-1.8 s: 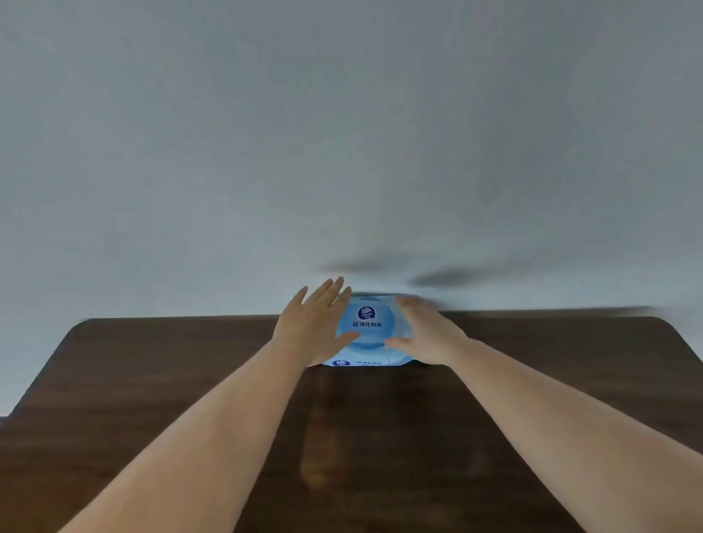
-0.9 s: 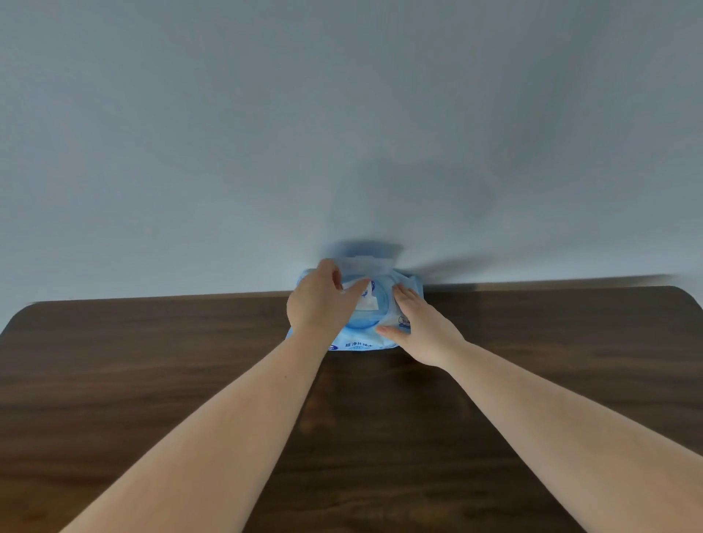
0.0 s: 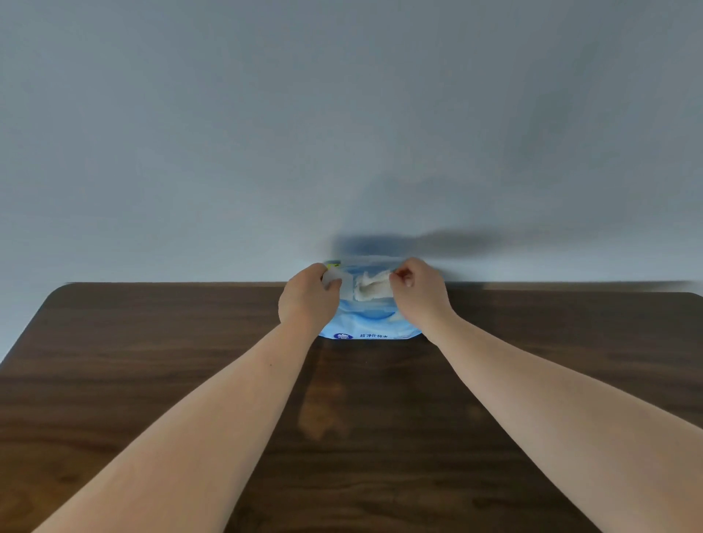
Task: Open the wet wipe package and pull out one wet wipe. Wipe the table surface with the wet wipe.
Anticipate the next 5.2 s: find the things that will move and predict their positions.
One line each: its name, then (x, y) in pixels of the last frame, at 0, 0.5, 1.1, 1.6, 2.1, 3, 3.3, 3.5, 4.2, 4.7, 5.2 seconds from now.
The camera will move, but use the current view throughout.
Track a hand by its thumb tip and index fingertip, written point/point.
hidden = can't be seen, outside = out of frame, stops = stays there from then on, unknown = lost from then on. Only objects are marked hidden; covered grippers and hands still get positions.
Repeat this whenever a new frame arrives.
white wet wipe: (376, 286) (401, 287) (394, 301) (321, 365) (309, 381) (58, 389) (87, 392) (162, 381) (501, 370) outside (646, 401)
left hand: (330, 276)/(325, 289) (378, 271)/(370, 251) (374, 275)/(374, 278) (264, 330)/(255, 315) (176, 440)/(147, 401) (95, 493)/(33, 448) (95, 497)/(33, 454) (118, 487)/(67, 440) (421, 421)/(388, 360) (570, 427)/(532, 360) (539, 430)/(503, 364)
right hand: (396, 273)/(394, 279) (421, 259)/(423, 258) (432, 266)/(424, 270) (310, 378)/(321, 375) (293, 393)/(287, 357) (12, 428)/(26, 385) (47, 426)/(60, 383) (127, 409)/(141, 367) (473, 377)/(479, 342) (670, 395)/(684, 372) (610, 399)/(623, 371)

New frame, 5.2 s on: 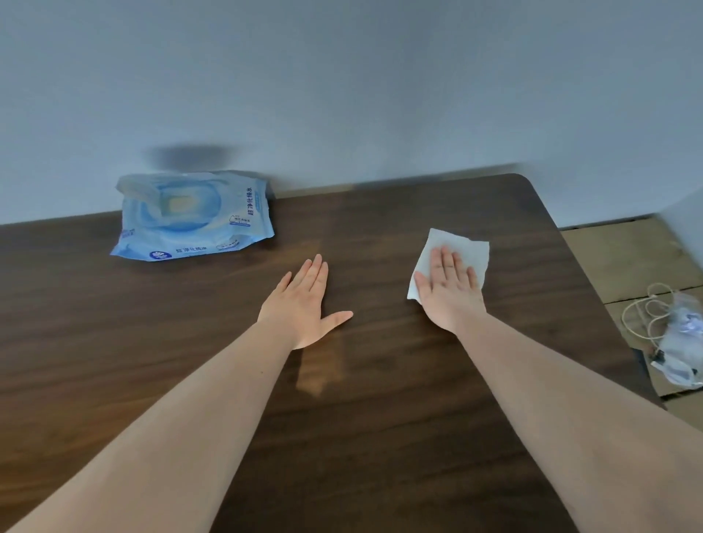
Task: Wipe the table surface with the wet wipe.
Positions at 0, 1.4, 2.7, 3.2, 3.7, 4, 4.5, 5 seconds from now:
white wet wipe: (449, 267) outside (450, 267) (520, 286) (311, 343) (100, 404) outside outside
left hand: (351, 307)/(327, 257) outside (311, 326)/(287, 275) (344, 318)/(317, 267) (187, 413)/(153, 354) outside outside outside
right hand: (421, 272)/(438, 247) outside (420, 271)/(435, 246) (488, 285)/(507, 265) (278, 357)/(294, 316) (56, 438)/(76, 382) outside outside

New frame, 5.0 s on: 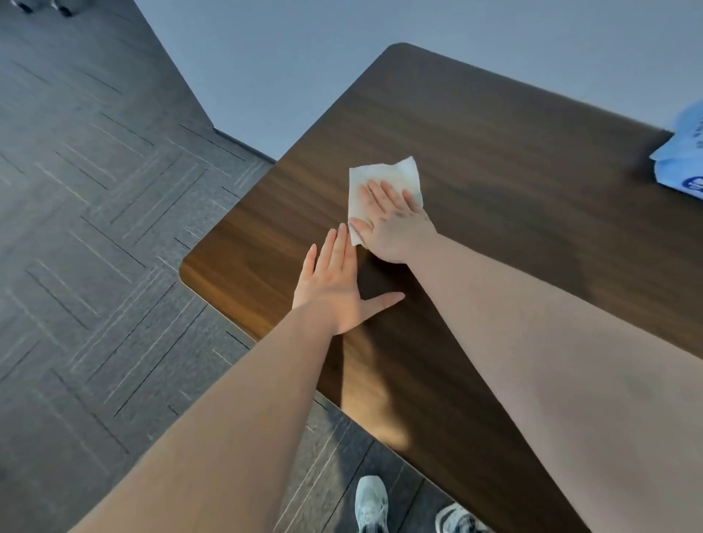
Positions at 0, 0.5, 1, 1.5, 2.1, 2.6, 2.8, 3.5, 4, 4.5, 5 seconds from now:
white wet wipe: (384, 200) (664, 310) outside outside outside (596, 297) (481, 244) (363, 201) (485, 268) outside outside
left hand: (404, 291)/(354, 226) (591, 359)/(550, 274) outside outside outside (491, 357)/(432, 276) (443, 349)/(385, 267) (429, 343)/(382, 267) (433, 348)/(381, 269) outside/(700, 360) outside
right hand: (357, 216)/(363, 185) (620, 306)/(642, 273) outside outside outside (561, 303)/(567, 264) (449, 255)/(458, 220) (335, 215)/(340, 184) (450, 278)/(462, 242) outside outside

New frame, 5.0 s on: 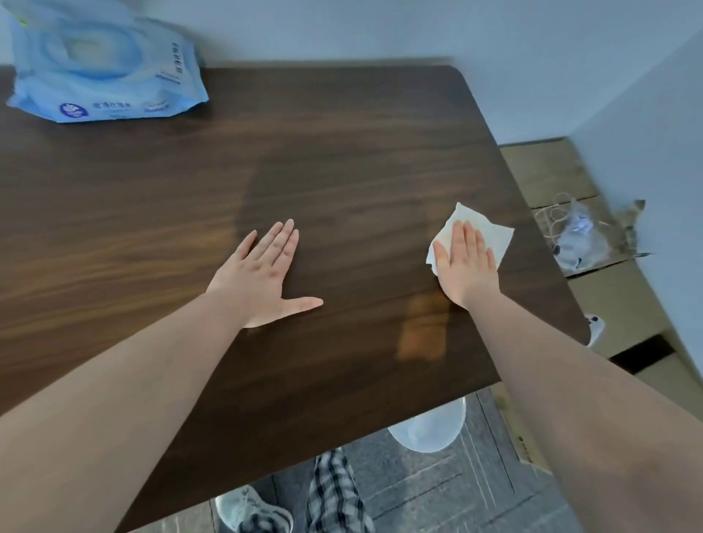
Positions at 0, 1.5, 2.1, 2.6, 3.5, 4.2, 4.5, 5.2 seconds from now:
white wet wipe: (470, 242) outside outside (32, 292) (488, 260) (429, 308) (272, 325) outside
left hand: (321, 296)/(297, 225) outside outside outside (314, 325)/(293, 250) (229, 347)/(200, 283) outside outside
right hand: (440, 244)/(461, 222) outside outside outside/(1, 275) (457, 260)/(479, 240) (395, 318)/(416, 283) (237, 346)/(256, 297) outside

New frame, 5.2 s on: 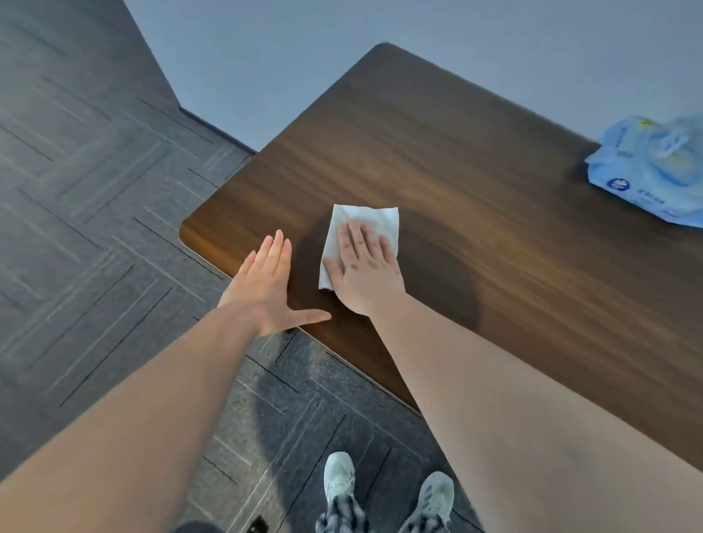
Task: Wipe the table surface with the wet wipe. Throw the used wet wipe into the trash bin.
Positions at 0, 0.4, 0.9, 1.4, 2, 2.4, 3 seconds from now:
white wet wipe: (360, 245) (311, 224) (388, 300) (657, 458) outside outside outside
left hand: (331, 314)/(287, 235) (328, 310)/(273, 234) (377, 329)/(339, 242) (612, 424)/(601, 340) outside outside outside
right hand: (329, 255)/(344, 221) (282, 241)/(289, 209) (358, 319)/(366, 274) (623, 458)/(636, 411) outside outside outside

